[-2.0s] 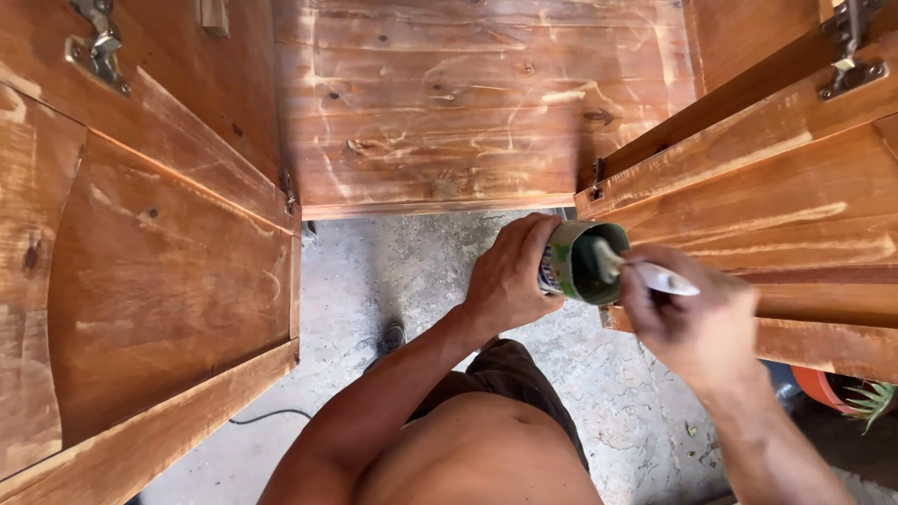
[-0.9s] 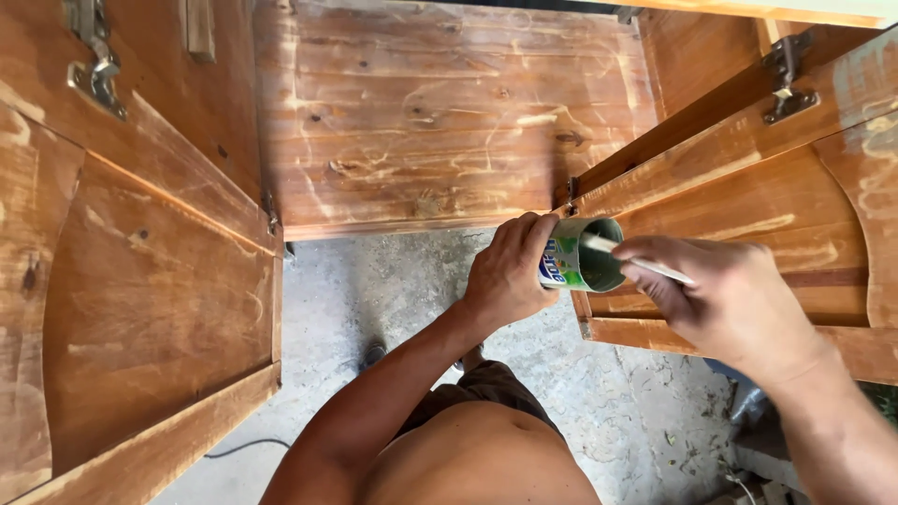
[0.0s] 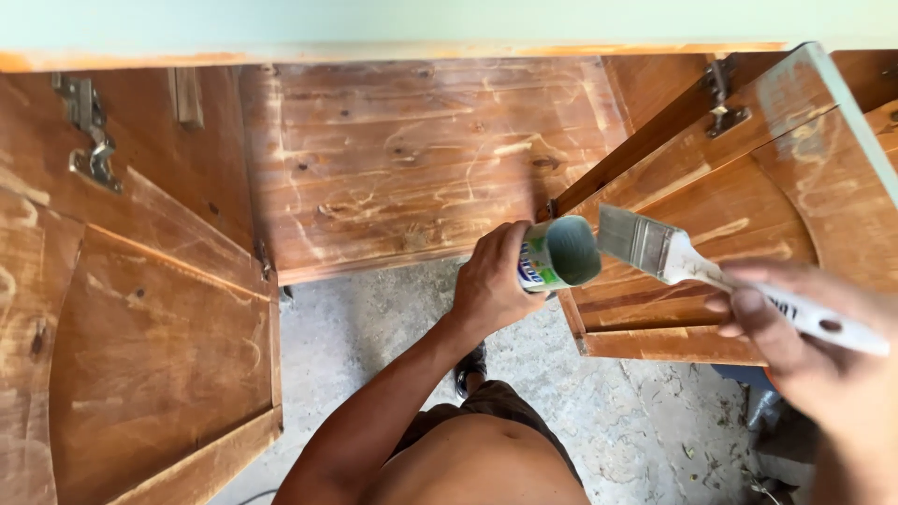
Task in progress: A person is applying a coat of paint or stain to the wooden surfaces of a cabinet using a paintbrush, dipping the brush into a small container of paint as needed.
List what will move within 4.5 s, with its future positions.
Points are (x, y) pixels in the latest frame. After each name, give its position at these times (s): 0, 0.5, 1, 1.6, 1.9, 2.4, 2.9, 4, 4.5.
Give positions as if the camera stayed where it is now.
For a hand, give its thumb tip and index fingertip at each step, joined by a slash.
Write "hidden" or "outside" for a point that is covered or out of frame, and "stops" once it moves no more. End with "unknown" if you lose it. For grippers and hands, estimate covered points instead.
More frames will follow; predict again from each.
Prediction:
white-handled paintbrush: (716, 275) (782, 162) (749, 166) (463, 209) (492, 138) (327, 193) (422, 190) (482, 138) (631, 138)
cut plastic bottle paint container: (558, 254) (492, 275) (441, 289) (401, 347) (408, 369) (376, 404) (353, 425) (363, 419) (381, 408)
left hand: (549, 294)/(532, 228) (494, 313)/(469, 244) (454, 329)/(417, 257) (423, 378)/(376, 319) (425, 407)/(371, 348) (395, 442)/(337, 380) (366, 466)/(316, 395) (384, 454)/(329, 384) (421, 445)/(358, 370)
right hand: (737, 308)/(724, 274) (758, 201)/(781, 182) (718, 213)/(723, 187) (490, 273)/(479, 243) (512, 192)/(508, 179) (375, 235)/(363, 212) (428, 240)/(424, 208) (500, 186)/(492, 162) (610, 172)/(598, 174)

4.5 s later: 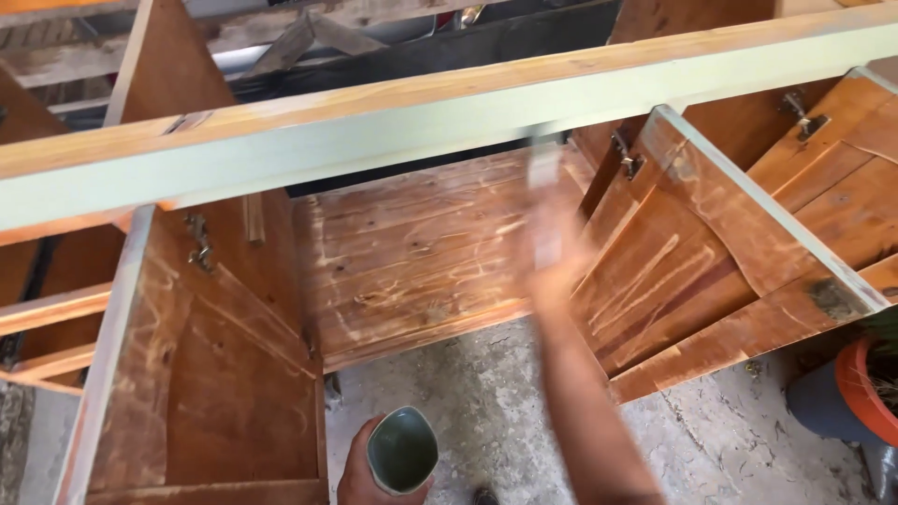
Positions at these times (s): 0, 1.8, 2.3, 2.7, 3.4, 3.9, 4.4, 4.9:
white-handled paintbrush: (544, 194) (557, 195) (455, 218) (470, 248) (286, 258) (250, 247) (633, 225) (626, 185)
cut plastic bottle paint container: (401, 450) (381, 458) (376, 464) (386, 469) (360, 493) (370, 493) (402, 468) (430, 460)
left hand: (439, 483)/(380, 419) (418, 498)/(364, 421) (406, 493)/(358, 428) outside/(351, 440) outside/(326, 464) outside/(334, 463) outside/(381, 433) (470, 488)/(413, 416)
right hand: (538, 220)/(529, 222) (539, 229)/(536, 227) (467, 256)/(470, 242) (484, 280)/(477, 268) (310, 287)/(303, 274) (286, 278)/(273, 259) (638, 246)/(642, 232) (624, 211)/(626, 193)

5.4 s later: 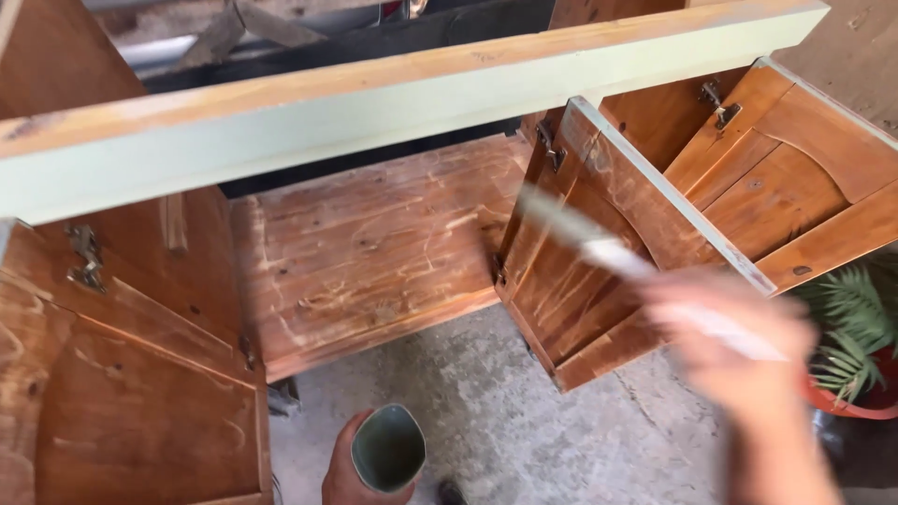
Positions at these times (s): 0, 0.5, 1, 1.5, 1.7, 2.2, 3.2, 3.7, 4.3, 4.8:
white-handled paintbrush: (638, 269) (840, 143) (682, 139) (748, 124) (672, 144) (714, 103) (655, 138) (725, 334) (668, 268) (598, 199)
cut plastic bottle paint container: (387, 449) (439, 424) (496, 419) (521, 406) (526, 410) (537, 413) (542, 412) (518, 390) (426, 388) (379, 403)
left hand: (419, 471)/(365, 415) (459, 458)/(411, 391) (527, 436)/(458, 401) (553, 422)/(481, 392) (561, 423)/(484, 396) (571, 425)/(494, 402) (575, 422)/(500, 392) (551, 412)/(483, 367) (445, 424)/(399, 357) (402, 434)/(354, 372)
right hand: (671, 317)/(659, 300) (893, 210)/(869, 189) (701, 155)/(713, 144) (772, 156)/(782, 174) (701, 161)/(696, 164) (728, 115)/(734, 131) (685, 153)/(691, 141) (726, 324)/(732, 334) (649, 319)/(656, 283) (583, 213)/(590, 217)

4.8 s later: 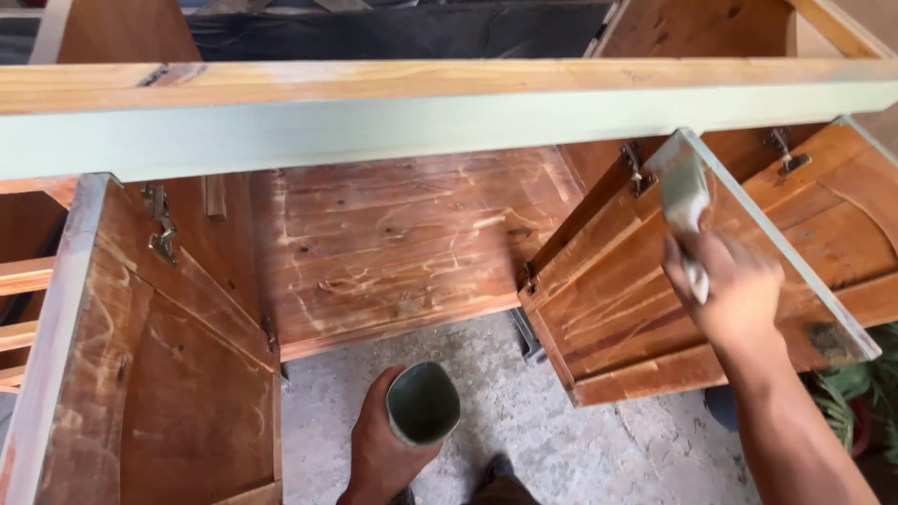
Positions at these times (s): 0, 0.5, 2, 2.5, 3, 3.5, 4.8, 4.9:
white-handled paintbrush: (688, 224) (800, 136) outside (868, 225) outside (865, 302) (895, 222) outside
cut plastic bottle paint container: (422, 404) (434, 408) (486, 416) (537, 439) (578, 466) (578, 481) (642, 441) (641, 424)
left hand: (445, 438)/(396, 369) (460, 443)/(412, 371) (509, 457)/(461, 376) (558, 478)/(515, 396) (593, 504)/(555, 420) outside/(552, 435) (658, 485)/(612, 396) (655, 461)/(615, 376)
right hand: (669, 237)/(674, 242) (817, 115)/(812, 132) outside/(894, 270) outside/(884, 224) outside outside (879, 211)/outside (890, 240)/outside

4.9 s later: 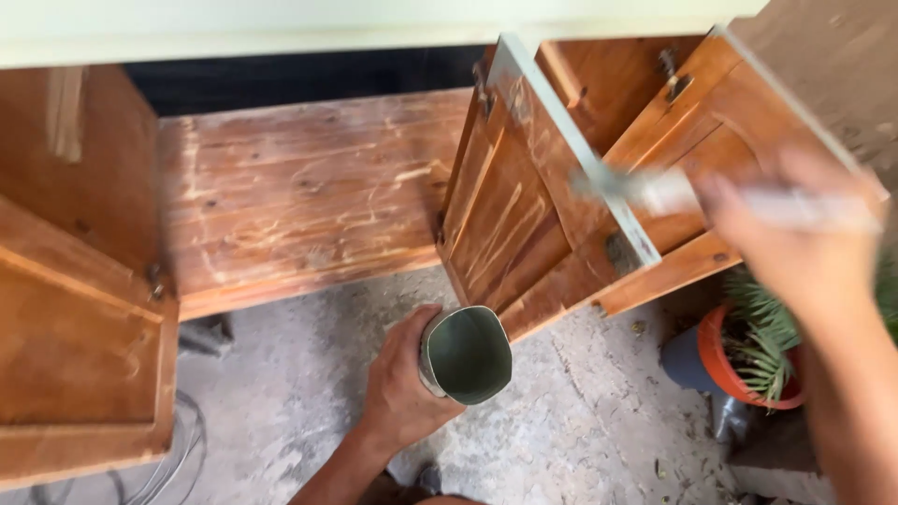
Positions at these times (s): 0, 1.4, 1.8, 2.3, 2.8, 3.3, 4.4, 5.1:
white-handled paintbrush: (716, 199) (621, 98) (837, 248) (763, 263) (664, 223) hidden (891, 42) (712, 81)
cut plastic bottle paint container: (464, 355) (438, 276) (445, 273) (446, 293) (466, 318) (519, 347) (638, 361) (620, 359)
left hand: (479, 393)/(438, 306) (433, 311)/(411, 225) (443, 308)/(420, 221) (444, 332)/(422, 245) (473, 353)/(453, 263) (501, 337)/(508, 300) (660, 380)/(602, 333) (641, 380)/(598, 339)
right hand: (697, 149)/(731, 176) (631, 102)/(626, 112) (811, 269)/(804, 248) (753, 271)/(742, 263) (677, 232)/(665, 227) unknown

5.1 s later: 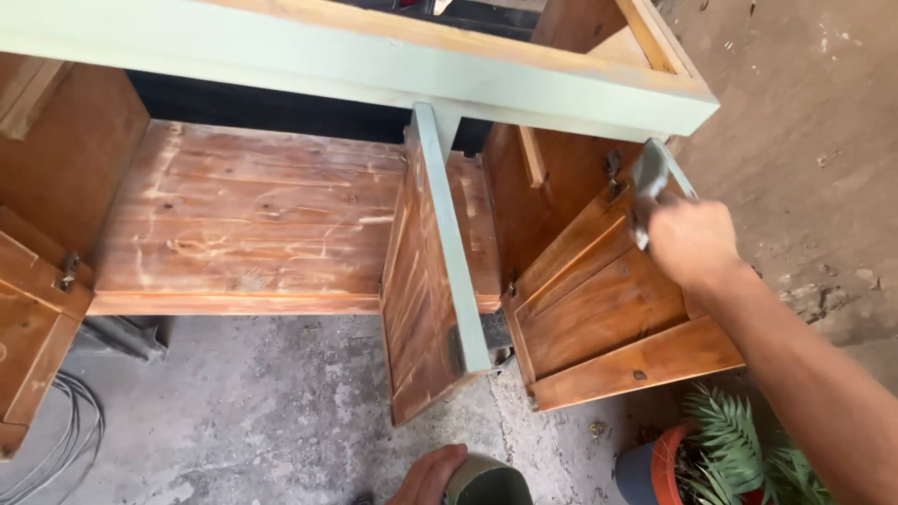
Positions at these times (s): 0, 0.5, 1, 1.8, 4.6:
white-handled paintbrush: (647, 196) (683, 199) (748, 287) (697, 397) (834, 331)
cut plastic bottle paint container: (485, 483) (488, 489) (575, 440) (653, 412) (582, 395)
left hand: outside/(473, 451) (474, 491)/(475, 450) (560, 476)/(541, 390) (651, 452)/(616, 370) (589, 434)/(550, 358)
right hand: (655, 224)/(646, 225) (683, 219)/(680, 215) (769, 319)/(775, 326) (685, 412)/(681, 402) (870, 346)/(864, 363)

